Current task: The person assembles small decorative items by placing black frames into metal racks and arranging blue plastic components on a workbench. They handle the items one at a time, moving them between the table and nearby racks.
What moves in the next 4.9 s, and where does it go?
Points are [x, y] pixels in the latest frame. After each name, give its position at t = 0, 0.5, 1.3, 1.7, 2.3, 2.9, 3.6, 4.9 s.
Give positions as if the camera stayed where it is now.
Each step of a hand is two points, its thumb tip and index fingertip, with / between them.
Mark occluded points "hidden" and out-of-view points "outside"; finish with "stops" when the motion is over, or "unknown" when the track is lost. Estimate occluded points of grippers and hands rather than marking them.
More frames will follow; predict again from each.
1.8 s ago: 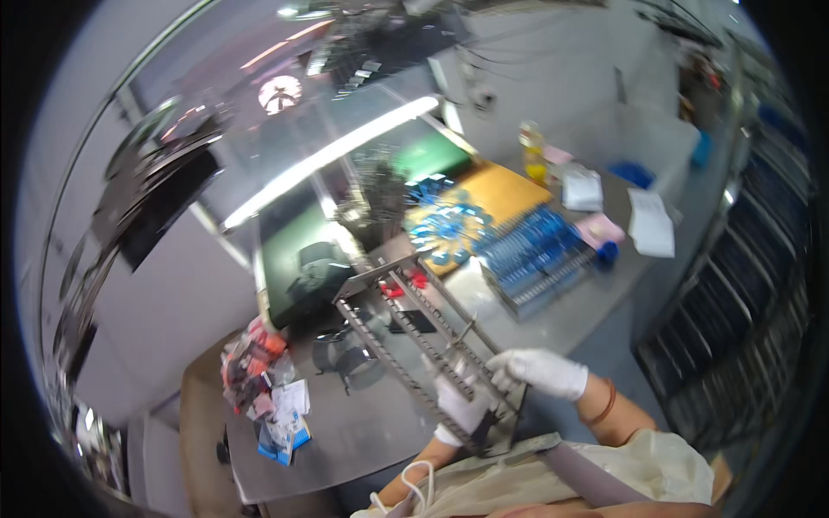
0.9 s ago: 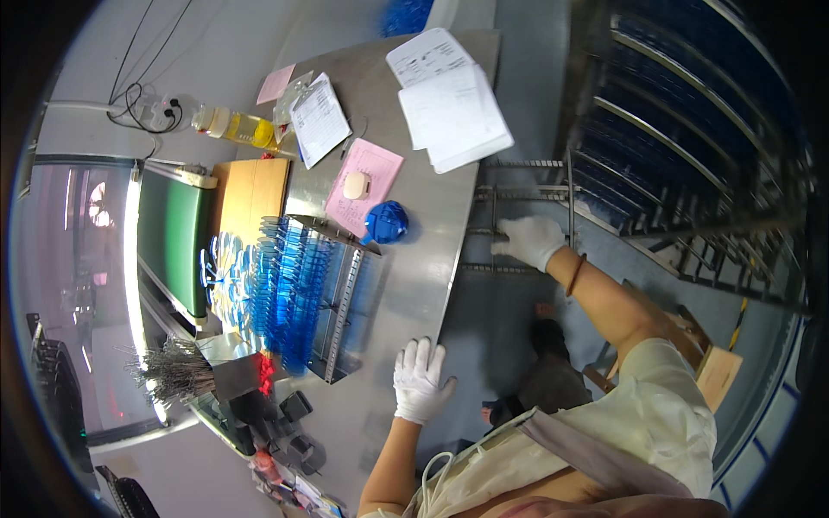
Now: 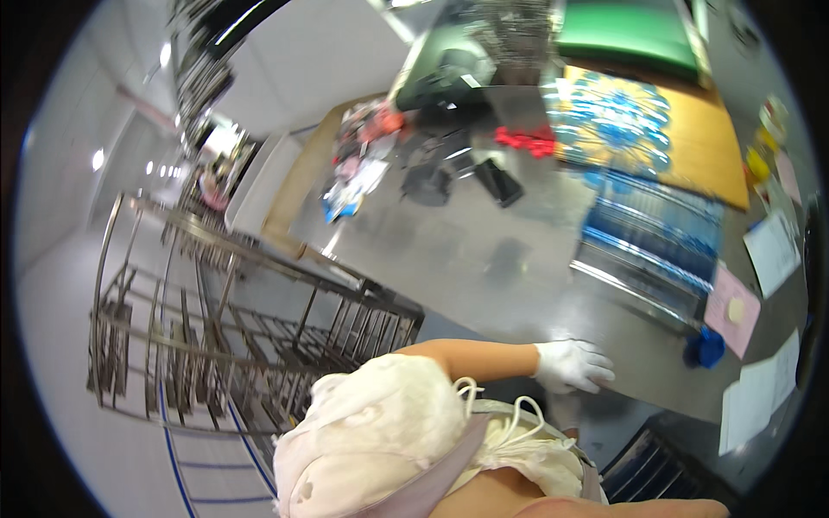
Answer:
slotted metal rack: hidden hidden [173, 386] [167, 381] [265, 395] [434, 270] [423, 234] [423, 234]
black three-spoke lens frame: [434, 168] [434, 168] [434, 168] [434, 168] [434, 168] [434, 168] [329, 134] [313, 189]
curved tinted visor lens: hidden hidden hidden hidden hidden hidden [431, 128] [389, 225]
left hand: [579, 388]/[596, 388] [340, 339]/[346, 334] [228, 383]/[221, 377] [157, 362]/[143, 362] [237, 374]/[239, 369] [394, 215]/[386, 189] [342, 168]/[329, 135] [316, 191]/[311, 172]
right hand: [574, 386]/[579, 375] [437, 318]/[432, 311] [333, 318]/[332, 317] [323, 334]/[325, 332] [294, 329]/[280, 323] [445, 280]/[455, 275] [415, 140]/[449, 110] [376, 229]/[399, 202]

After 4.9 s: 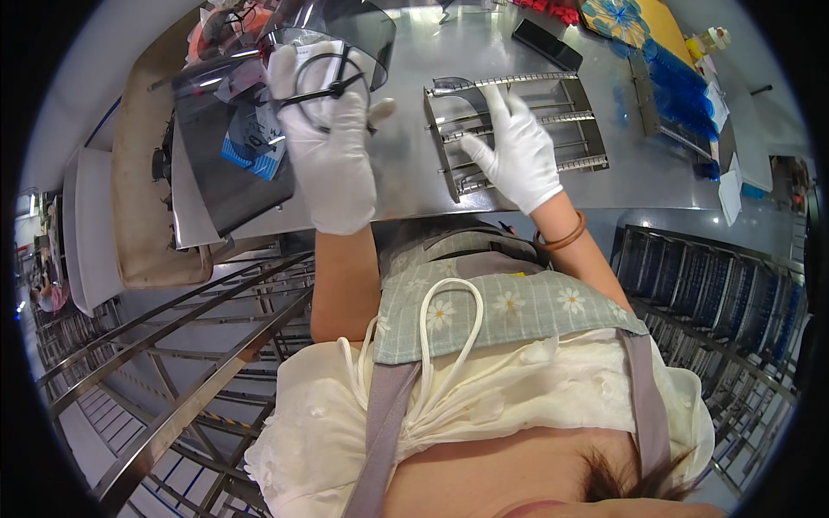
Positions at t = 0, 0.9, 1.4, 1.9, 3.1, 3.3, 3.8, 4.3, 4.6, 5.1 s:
black three-spoke lens frame: [332, 91] [334, 100] [435, 140] hidden hidden hidden hidden hidden hidden hidden
black three-spoke lens frame: outside outside outside outside outside [544, 8] [521, 19] [371, 23] [575, 106] [369, 59]
curved tinted visor lens: [223, 162] [506, 121] [503, 120] stops
curved tinted visor lens: [339, 28] [329, 27] [467, 109] [528, 122] [521, 116] stops
curved tinted visor lens: hidden hidden hidden hidden hidden outside [572, 76] [533, 107] [531, 110] [526, 115]
curved tinted visor lens: hidden hidden hidden hidden hidden hidden hidden [265, 80] [618, 61] [552, 106]
curved tinted visor lens: hidden hidden hidden hidden hidden hidden hidden outside [507, 30] [282, 22]
left hand: [356, 91]/[289, 54] [341, 97]/[347, 88] [470, 158]/[496, 148] [325, 19]/[344, 19] [496, 17]/outside [529, 77]/[568, 32] [541, 27]/outside [434, 24]/outside [600, 113]/[586, 49] [416, 72]/[370, 31]
right hand: [465, 139]/[493, 84] [509, 128]/[507, 119] [513, 157]/[513, 55] [534, 130]/[525, 127] [634, 75]/[661, 42] [614, 25]/outside [536, 84]/[535, 38] [532, 117]/[539, 100] [572, 91]/[626, 35] [561, 107]/[561, 100]

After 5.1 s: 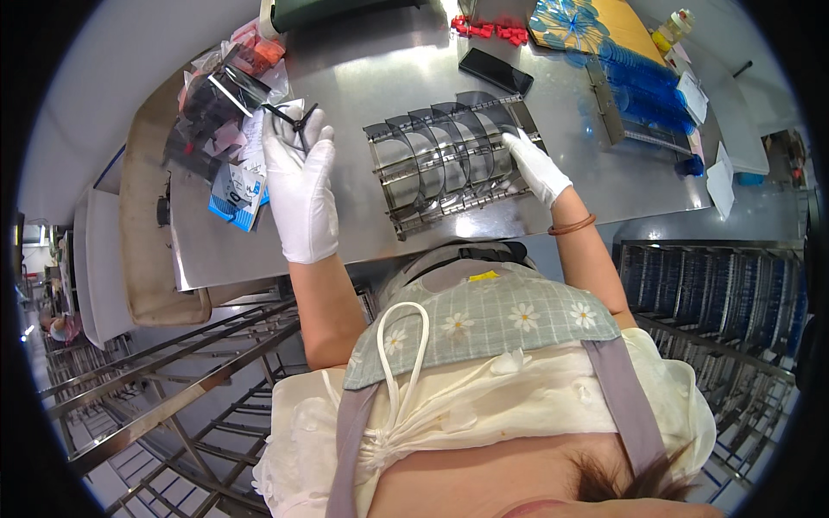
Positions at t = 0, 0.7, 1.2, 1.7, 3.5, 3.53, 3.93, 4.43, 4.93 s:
slotted metal rack: [453, 162] [453, 162] [453, 162] [453, 162] [459, 155] [458, 156] [463, 152] [474, 146] [461, 154]
black three-spoke lens frame: [297, 127] [332, 145] [339, 141] [425, 194] hidden hidden hidden hidden hidden
curved tinted visor lens: [214, 114] [318, 74] [327, 66] [416, 172] [512, 129] [511, 129] [512, 131] [514, 128] [508, 123]
left hand: [323, 136]/[287, 105] [329, 141]/[341, 125] [333, 132]/[337, 110] [440, 209]/[464, 184] outside outside outside outside outside
right hand: [505, 133]/[512, 125] [496, 134]/[494, 145] [486, 136]/[491, 143] [469, 209]/[434, 111] [524, 111]/[514, 108] [519, 113]/[509, 112] [517, 111]/[512, 115] [515, 110]/[508, 110] [511, 105]/[509, 111]

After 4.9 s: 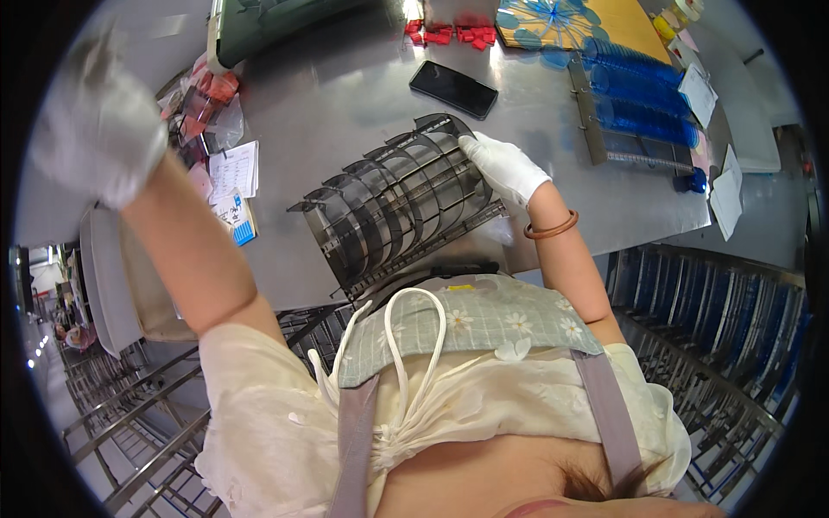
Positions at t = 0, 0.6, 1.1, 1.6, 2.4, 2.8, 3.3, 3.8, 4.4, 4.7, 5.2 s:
slotted metal rack: [402, 207] [382, 221] [347, 237] [358, 226] [395, 209] [399, 214] [381, 216] [401, 168] [361, 195] [363, 200] [360, 194]
thin metal wire rod: [97, 78] [269, 265] [249, 226] [284, 211] [315, 181] [380, 162] hidden hidden hidden hidden hidden
thin metal wire rod: hidden hidden hidden hidden hidden hidden hidden hidden [180, 306] [264, 275] [258, 279]
left hand: [95, 82]/[75, 92] [222, 281]/[216, 276] [222, 242]/[214, 240] [253, 223]/[247, 224] [262, 200]/[275, 212] [307, 178]/[311, 178] [297, 181]/[292, 158] outside [156, 314]/[151, 311] [234, 292]/[229, 291] [231, 295]/[223, 294]
right hand: [460, 141]/[466, 138] [415, 165]/[418, 111] [336, 171]/[324, 128] [324, 183]/[335, 145] [404, 133]/[417, 100] [394, 148]/[414, 116] [405, 180]/[419, 125] [379, 199]/[381, 140] [374, 190]/[374, 130] [326, 208]/[312, 157] [325, 204]/[311, 157]

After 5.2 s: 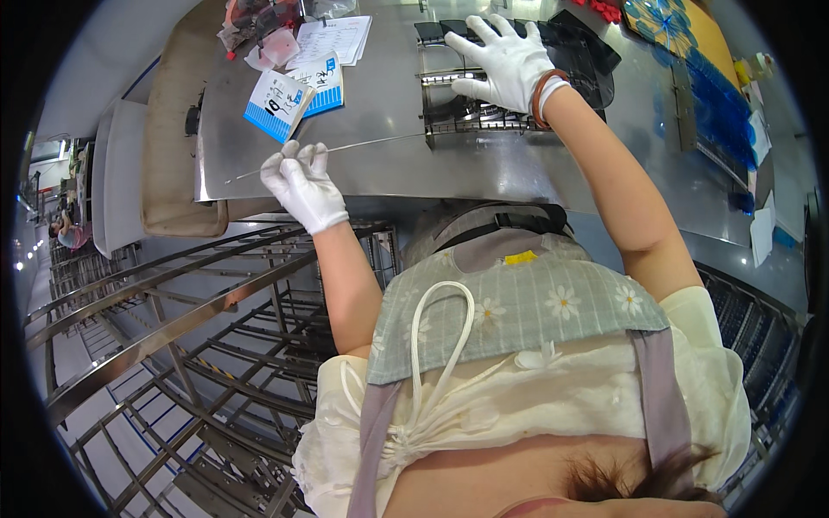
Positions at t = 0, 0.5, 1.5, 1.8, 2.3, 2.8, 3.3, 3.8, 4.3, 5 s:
slotted metal rack: [505, 80] [509, 89] [508, 95] [513, 90] [515, 88] [495, 94] [508, 81] [495, 72] [493, 87] [488, 73]
thin metal wire rod: [330, 150] [381, 136] [463, 134] hidden hidden hidden hidden hidden hidden hidden
small red clip: hidden hidden hidden hidden hidden hidden hidden [604, 5] [521, 68] [524, 24]
left hand: [289, 161]/[279, 158] [317, 149]/[312, 147] [375, 140]/[371, 136] [398, 142]/[397, 157] [426, 145]/[409, 152] [413, 159]/[401, 162] [446, 159]/[424, 108] [412, 132]/[435, 149] [422, 120]/[447, 126] [515, 109]/[511, 91]
right hand: [457, 80]/[454, 33] [458, 84]/[459, 34] [475, 80]/[478, 27] [500, 60]/[502, 9] [572, 34]/[569, 9] [581, 151]/[583, 144] [592, 13]/[598, 20] [607, 15]/[605, 13] [511, 69]/[527, 65] [556, 46]/[552, 23]

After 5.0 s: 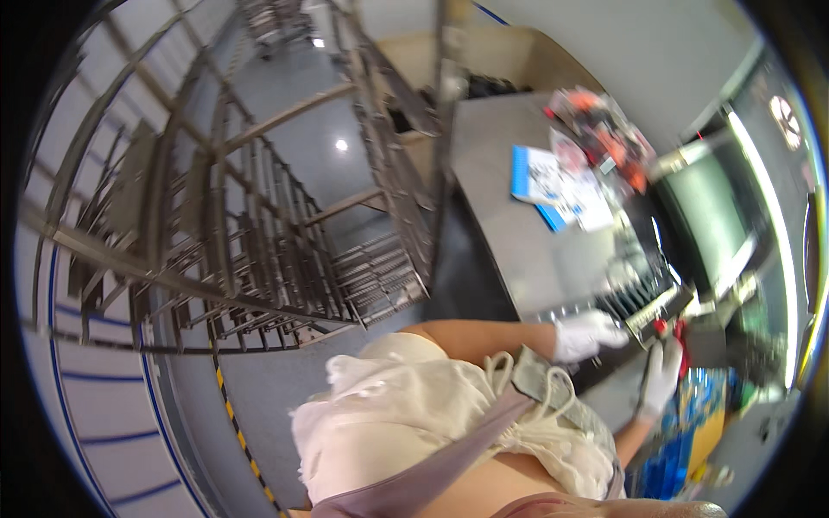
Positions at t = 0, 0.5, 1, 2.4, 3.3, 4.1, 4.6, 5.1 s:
slotted metal rack: hidden hidden hidden [270, 331] [599, 342] [615, 340] stops
black three-spoke lens frame: [635, 259] [635, 259] [635, 259] [635, 259] [635, 259] [650, 240] [603, 170] [591, 200]
curved tinted visor lens: hidden hidden hidden hidden [639, 278] [627, 290] [614, 300] [609, 294]
small red clip: [661, 326] [656, 290] hidden hidden hidden hidden hidden hidden
left hand: [623, 349]/[626, 342] [613, 357]/[634, 332] [100, 229]/[89, 211] [188, 298]/[194, 281] [621, 280]/[619, 289] [666, 293]/[684, 258] [622, 184]/[623, 155] [612, 218]/[612, 171]
right hand: [653, 349]/[663, 339] [662, 364]/[659, 360] unknown

